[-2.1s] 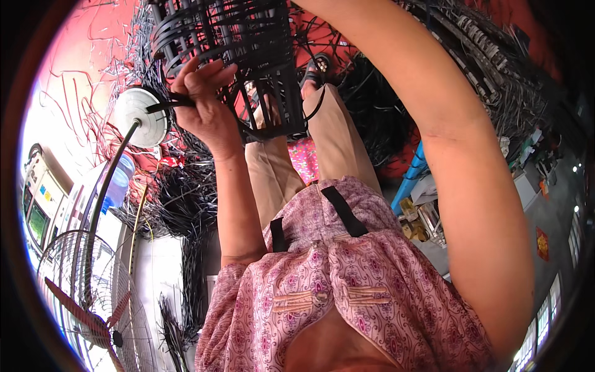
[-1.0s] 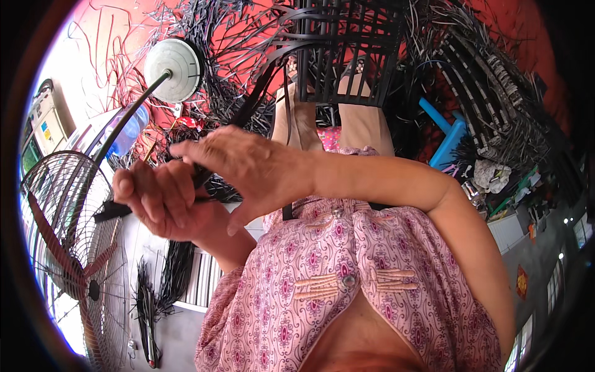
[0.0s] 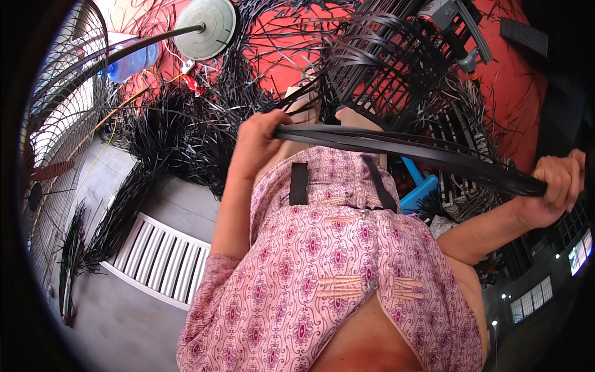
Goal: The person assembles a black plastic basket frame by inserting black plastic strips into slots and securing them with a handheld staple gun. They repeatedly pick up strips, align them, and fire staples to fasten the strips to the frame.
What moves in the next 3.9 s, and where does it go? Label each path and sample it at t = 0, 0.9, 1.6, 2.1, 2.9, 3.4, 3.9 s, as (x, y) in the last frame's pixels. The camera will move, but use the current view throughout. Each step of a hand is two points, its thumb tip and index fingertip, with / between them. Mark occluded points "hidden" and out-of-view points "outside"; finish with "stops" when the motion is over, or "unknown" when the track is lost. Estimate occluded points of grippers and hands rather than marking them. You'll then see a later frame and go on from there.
bundle of black plastic strips: (418, 152) (536, 171) (575, 202) (536, 221) (527, 210) (558, 209) (482, 135)
left hand: (285, 133)/(284, 125) (396, 202)/(412, 142) (473, 244)/(499, 134) unknown
right hand: (583, 169)/(585, 169) (517, 164)/(505, 148) (552, 221)/(536, 192) (497, 256)/(464, 232) (505, 241)/(471, 211) (570, 224)/(551, 204) (485, 138)/(467, 110)

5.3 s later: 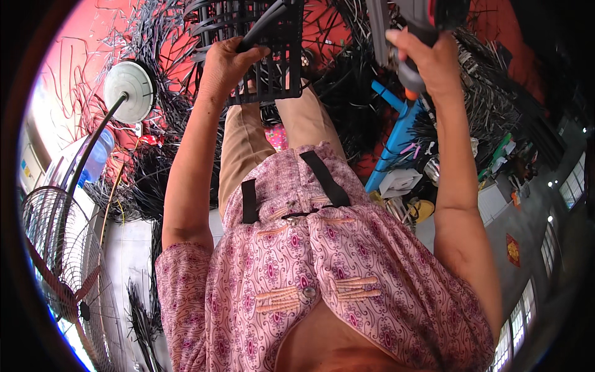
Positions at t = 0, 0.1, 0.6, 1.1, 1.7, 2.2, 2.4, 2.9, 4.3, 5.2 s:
bundle of black plastic strips: (260, 28) (256, 31) (256, 34) (257, 34) (256, 35) (255, 37) (255, 37) (256, 37) (134, 70) (259, 42)
gray and red staple gun: (418, 20) (399, 33) (330, 84) (321, 78) (320, 77) (320, 78) (320, 77) (320, 78) (356, 82) (351, 85)
left hand: (265, 53)/(254, 54) (262, 53)/(252, 53) (260, 52)/(248, 55) (263, 52)/(252, 54) (262, 53)/(252, 54) (262, 53)/(252, 54) (262, 53)/(253, 55) (263, 53)/(254, 56) (162, 58)/(161, 45) (259, 52)/(244, 57)
right hand: (387, 36)/(394, 37) (384, 68)/(388, 65) (338, 118)/(341, 85) (332, 106)/(335, 79) (331, 110)/(336, 72) (329, 111)/(334, 73) (329, 112)/(335, 73) (330, 111)/(337, 74) (348, 115)/(357, 101) (341, 119)/(349, 103)

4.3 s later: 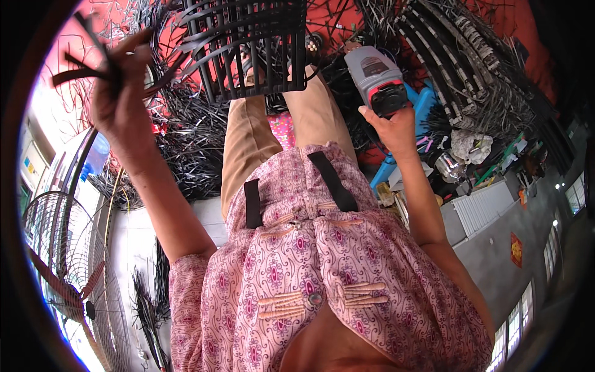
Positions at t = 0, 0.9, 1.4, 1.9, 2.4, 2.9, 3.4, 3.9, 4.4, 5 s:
bundle of black plastic strips: (110, 73) (260, 27) (266, 28) (264, 27) (264, 28) (267, 30) (264, 30) (259, 39) (265, 39) (270, 35)
gray and red staple gun: (375, 76) (370, 79) (352, 80) (342, 81) (333, 80) (331, 83) (342, 92) (336, 93) stops
left hand: (142, 54)/(140, 39) (260, 38)/(244, 44) (268, 39)/(248, 41) (263, 40)/(245, 41) (265, 41)/(247, 43) (268, 40)/(249, 39) (261, 41)/(243, 45) (267, 52)/(248, 52) (271, 52)/(253, 54) (277, 50)/(255, 51)
right hand: (362, 111)/(372, 95) (354, 116)/(363, 98) (348, 117)/(354, 89) (342, 115)/(350, 77) (336, 111)/(345, 69) (340, 106)/(349, 77) (345, 120)/(352, 82) (339, 120)/(349, 85) stops

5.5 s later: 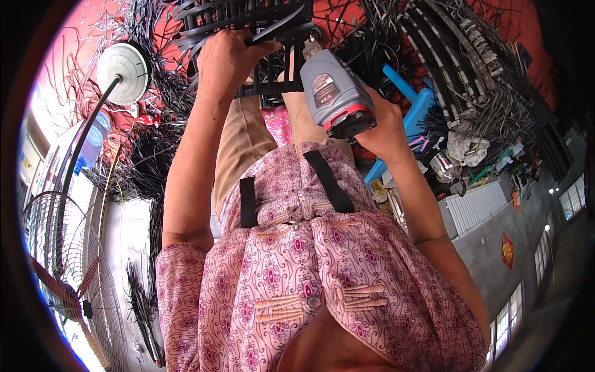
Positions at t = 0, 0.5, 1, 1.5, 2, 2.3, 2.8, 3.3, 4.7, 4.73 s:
bundle of black plastic strips: (271, 31) (271, 31) (267, 31) (102, 105) (203, 22) (225, 16) (233, 28) (269, 42) (264, 37) (264, 36)
gray and red staple gun: (334, 92) (332, 92) (334, 90) (409, 83) (395, 76) (394, 79) (392, 83) (358, 95) (337, 101) (337, 101)
left hand: (279, 45)/(256, 48) (281, 47)/(257, 49) (270, 42)/(258, 41) (117, 80)/(142, 61) (215, 22)/(256, 48) (220, 15)/(265, 31) (260, 35)/(268, 43) (279, 51)/(263, 52) (270, 50)/(265, 48) (270, 50)/(265, 48)
right hand: (340, 117)/(351, 78) (339, 120)/(352, 81) (343, 114)/(351, 87) (390, 106)/(398, 102) (376, 107)/(384, 107) (374, 110)/(381, 110) (370, 114)/(380, 112) (356, 125)/(368, 88) (344, 126)/(355, 86) (344, 126)/(356, 86)

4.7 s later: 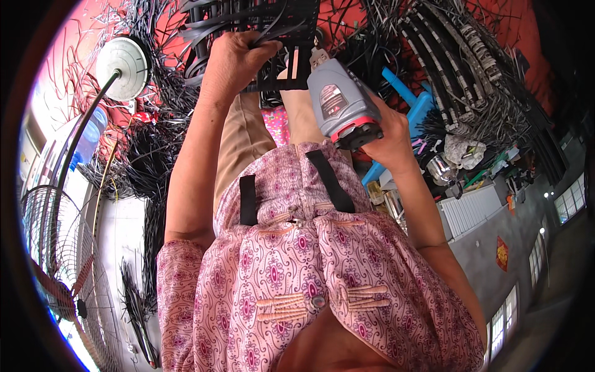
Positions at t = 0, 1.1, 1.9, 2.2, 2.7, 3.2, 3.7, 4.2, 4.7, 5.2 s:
bundle of black plastic strips: (270, 33) (269, 35) (133, 73) (167, 49) (185, 12) (205, 15) (265, 40) (282, 44) stops
gray and red staple gun: (341, 100) (334, 95) (395, 83) (376, 73) (375, 71) (374, 72) (372, 85) (348, 103) (337, 104) (335, 101)
left hand: (276, 47)/(270, 45) (276, 46)/(268, 45) (159, 51)/(192, 36) (179, 37)/(236, 22) (180, 23)/(216, 13) (198, 24)/(230, 16) (276, 52)/(269, 51) (288, 55)/(276, 55) (285, 51)/(271, 47) (283, 51)/(275, 52)
right hand: (347, 126)/(360, 86) (341, 118)/(355, 85) (378, 113)/(387, 99) (366, 107)/(378, 90) (366, 107)/(376, 87) (365, 108)/(375, 88) (366, 121)/(373, 96) (352, 129)/(362, 94) (347, 131)/(358, 93) (344, 130)/(356, 89)

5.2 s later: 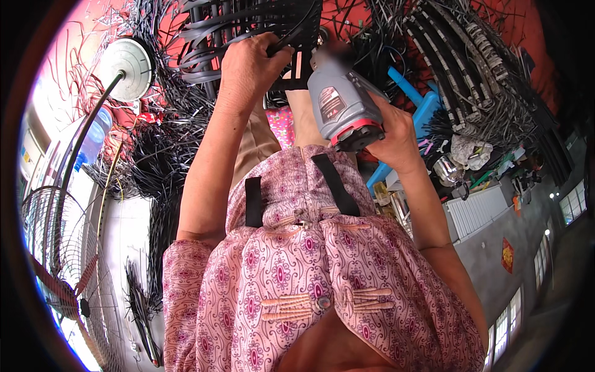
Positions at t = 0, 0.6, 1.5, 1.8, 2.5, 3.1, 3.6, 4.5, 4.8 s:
bundle of black plastic strips: (283, 43) (285, 43) (218, 36) (212, 33) (279, 34) (286, 47) (285, 47) (290, 46) (282, 48)
gray and red staple gun: (341, 102) (337, 103) (395, 82) (384, 85) (388, 91) (359, 106) (341, 105) (373, 82) hidden
left hand: (288, 51)/(279, 52) (289, 50)/(279, 54) (198, 33)/(256, 34) (192, 35)/(241, 28) (265, 46)/(269, 61) (287, 54)/(274, 57) (284, 55)/(272, 59) (286, 58)/(278, 60) (270, 57)/(266, 57)
right hand: (350, 131)/(363, 90) (351, 126)/(357, 95) (377, 111)/(383, 112) (370, 117)/(380, 103) (374, 125)/(385, 105) (357, 137)/(368, 96) (345, 132)/(354, 95) (363, 117)/(374, 83) unknown

